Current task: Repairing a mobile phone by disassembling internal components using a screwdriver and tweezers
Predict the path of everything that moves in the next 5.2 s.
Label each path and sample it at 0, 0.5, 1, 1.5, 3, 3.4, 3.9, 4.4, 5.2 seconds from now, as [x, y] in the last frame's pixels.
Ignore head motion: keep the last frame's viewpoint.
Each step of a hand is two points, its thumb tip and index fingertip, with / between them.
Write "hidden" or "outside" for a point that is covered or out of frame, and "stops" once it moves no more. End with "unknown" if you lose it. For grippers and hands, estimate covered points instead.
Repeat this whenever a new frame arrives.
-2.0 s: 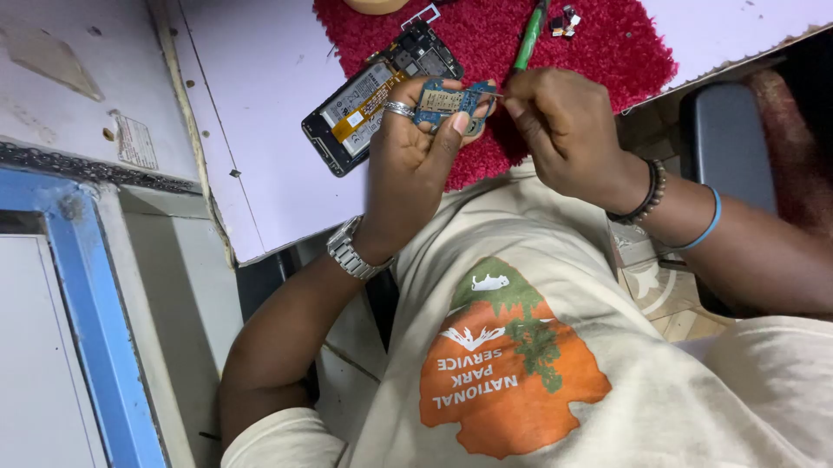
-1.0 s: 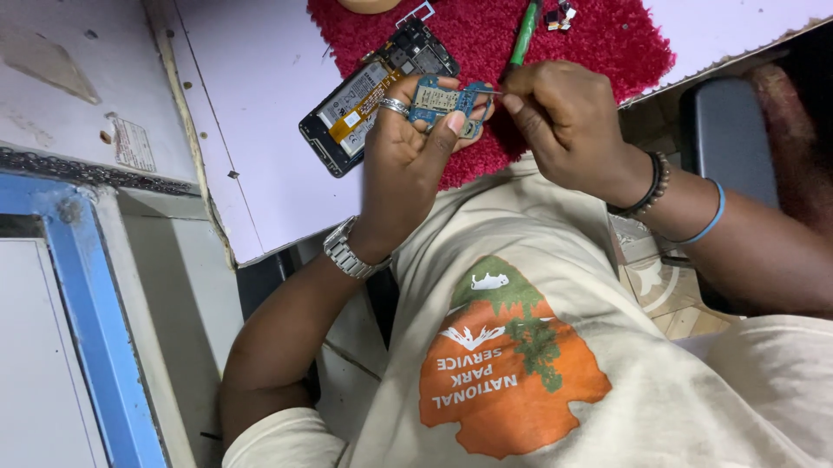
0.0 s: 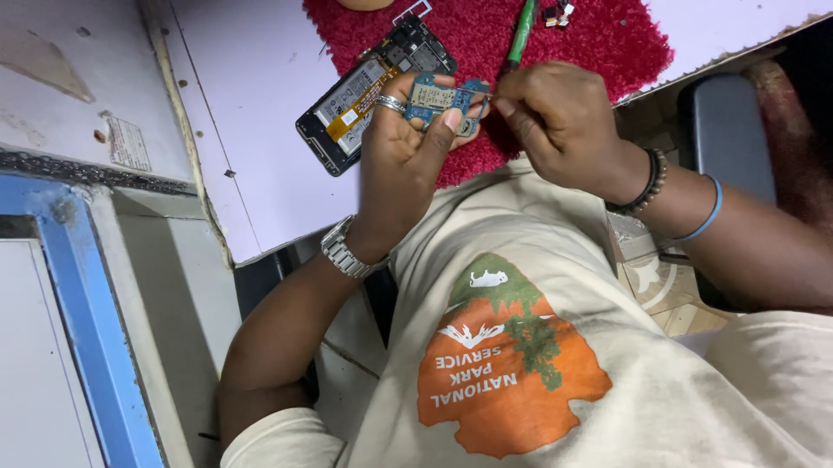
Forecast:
blue phone circuit board: [444, 101] [444, 99] [446, 104] [453, 105] [440, 112] [465, 125] [450, 108] [468, 94] [433, 92]
thin metal needle tool: [489, 94] [492, 90] [488, 102] [494, 105] hidden [522, 123] hidden hidden outside
left hand: [457, 115]/[447, 86] [457, 112]/[447, 82] [460, 115]/[452, 88] [464, 119]/[460, 89] [445, 117]/[440, 82] [467, 134]/[470, 111] [443, 117]/[438, 98] [461, 108]/[454, 83] [435, 92]/[431, 60]
right hand: [505, 99]/[500, 104] [508, 94]/[509, 100] [511, 105]/[504, 115] [520, 104]/[510, 117] [504, 141]/[500, 129] [562, 133]/[552, 120] outside outside outside

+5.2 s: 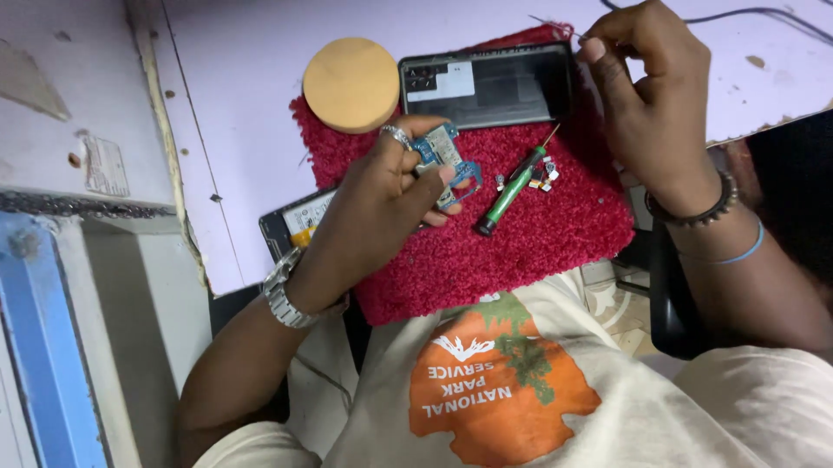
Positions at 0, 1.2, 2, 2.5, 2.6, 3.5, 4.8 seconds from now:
thin metal needle tool: [562, 29] hidden [480, 158] [498, 144] [493, 134] [477, 147] [487, 148]
left hand: [449, 168]/[446, 127] [472, 196]/[461, 118] [448, 160]/[461, 126] [458, 174]/[451, 138] [460, 179]/[461, 144] [448, 171]/[461, 137] [455, 176]/[467, 140]
right hand: [592, 40]/[591, 50] [484, 139]/[491, 131] [490, 159]/[495, 151] [527, 113]/[548, 94] [519, 116]/[542, 95] [510, 126]/[539, 110] [516, 129]/[545, 108]

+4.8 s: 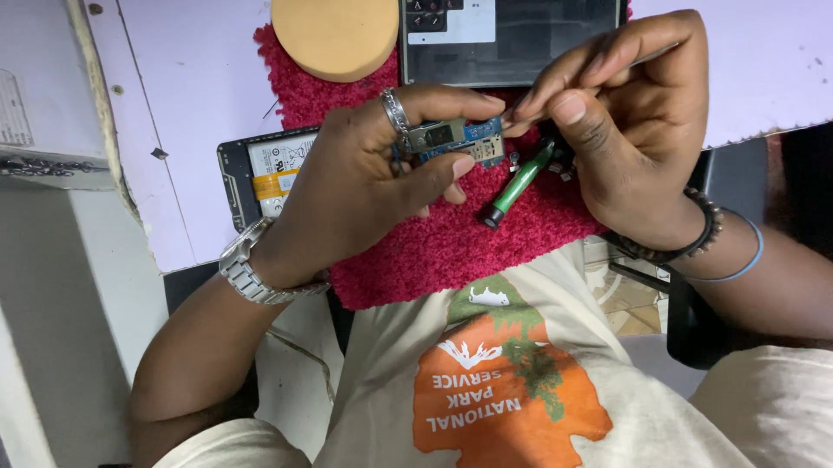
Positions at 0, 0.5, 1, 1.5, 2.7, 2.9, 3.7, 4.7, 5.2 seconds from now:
blue phone circuit board: [456, 140] [459, 145] [457, 147] [460, 146] [457, 143] [454, 141] [456, 143] [441, 159] [438, 149]
thin metal needle tool: [518, 124] [510, 128] [505, 130] [513, 123] hidden hidden hidden hidden [498, 129]
right hand: [564, 99]/[607, 71] [554, 107]/[600, 86] [541, 113]/[585, 93] [562, 98]/[610, 76] [606, 111]/[561, 98] [616, 118]/[552, 118] [539, 137]/[550, 126] [525, 154]/[526, 145] [531, 140]/[553, 162]

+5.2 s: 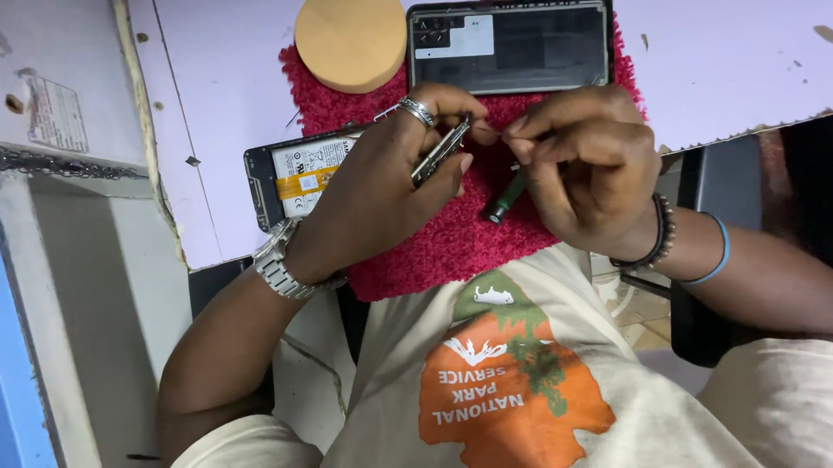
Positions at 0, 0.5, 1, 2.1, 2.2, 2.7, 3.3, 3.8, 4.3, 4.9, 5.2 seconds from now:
blue phone circuit board: [441, 149] [444, 150] [446, 152] [463, 274] [465, 288] [459, 171] stops
thin metal needle tool: [495, 131] [485, 145] [485, 145] [550, 111] [581, 98] [522, 144] [510, 148] [508, 152] [509, 146] [494, 168] [499, 153]
left hand: [465, 158]/[481, 114] [457, 162]/[478, 117] [457, 161]/[481, 117] [515, 291]/[571, 254] [514, 288]/[564, 239] [483, 172]/[496, 130] [480, 170]/[497, 134] [479, 168]/[498, 134] [478, 169]/[499, 131] [479, 171]/[500, 135] [479, 166]/[500, 128]
right hand: [524, 140]/[544, 159] [506, 145]/[524, 164] [506, 144]/[525, 174] [595, 108]/[643, 119] [631, 96]/[688, 107] [565, 153]/[599, 182] [535, 153]/[566, 185] [535, 156]/[569, 186] [540, 151]/[566, 189] [524, 175]/[549, 207] [531, 161]/[559, 189]

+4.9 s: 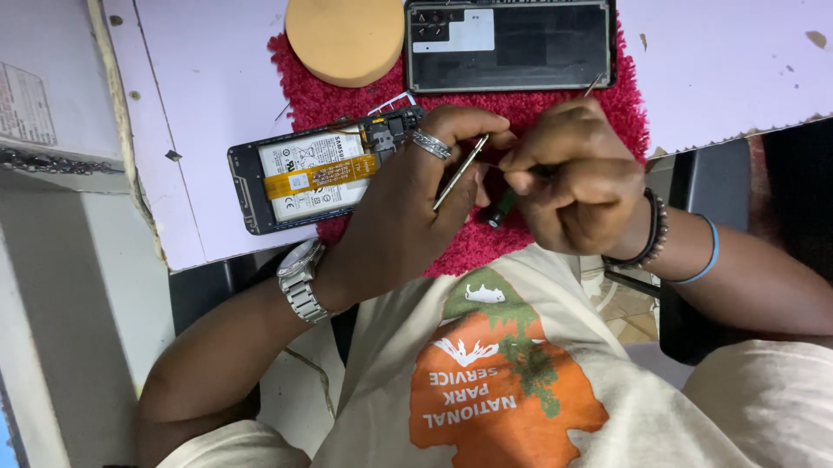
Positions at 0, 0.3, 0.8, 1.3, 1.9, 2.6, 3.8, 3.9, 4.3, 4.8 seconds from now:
blue phone circuit board: [461, 172] [459, 167] [459, 175] [424, 133] [466, 154] stops
thin metal needle tool: [495, 165] [500, 150] [502, 155] [524, 147] [556, 137] [530, 161] [524, 150] stops
left hand: [479, 168]/[502, 131] [480, 163]/[501, 124] [478, 160]/[515, 127] [424, 120]/[445, 70] [478, 163]/[472, 136] [495, 183]/[480, 150] [490, 170]/[480, 143] stops
right hand: [525, 173]/[549, 205] [533, 159]/[560, 187] [533, 164]/[564, 198] [609, 51]/[652, 54] [607, 141]/[646, 170] [567, 158]/[607, 192] [569, 141]/[631, 143] stops

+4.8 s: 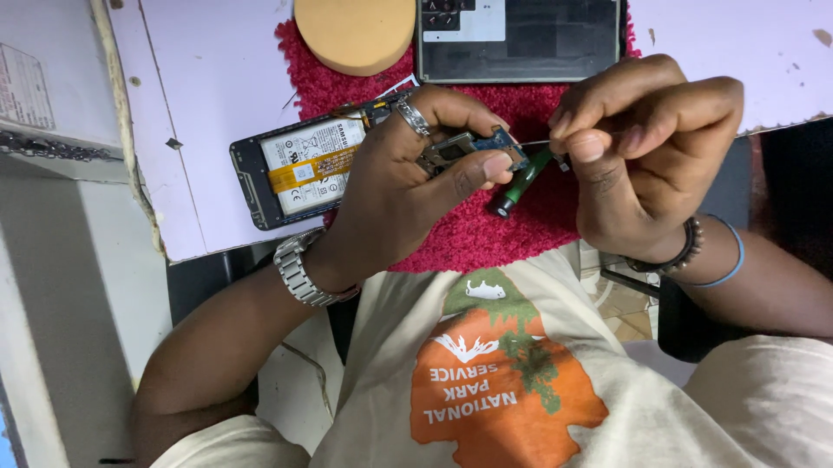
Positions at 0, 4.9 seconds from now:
blue phone circuit board: [474, 152] [469, 134]
left hand: [503, 161]/[492, 135] [495, 147]/[500, 91]
right hand: [587, 133]/[647, 135] outside

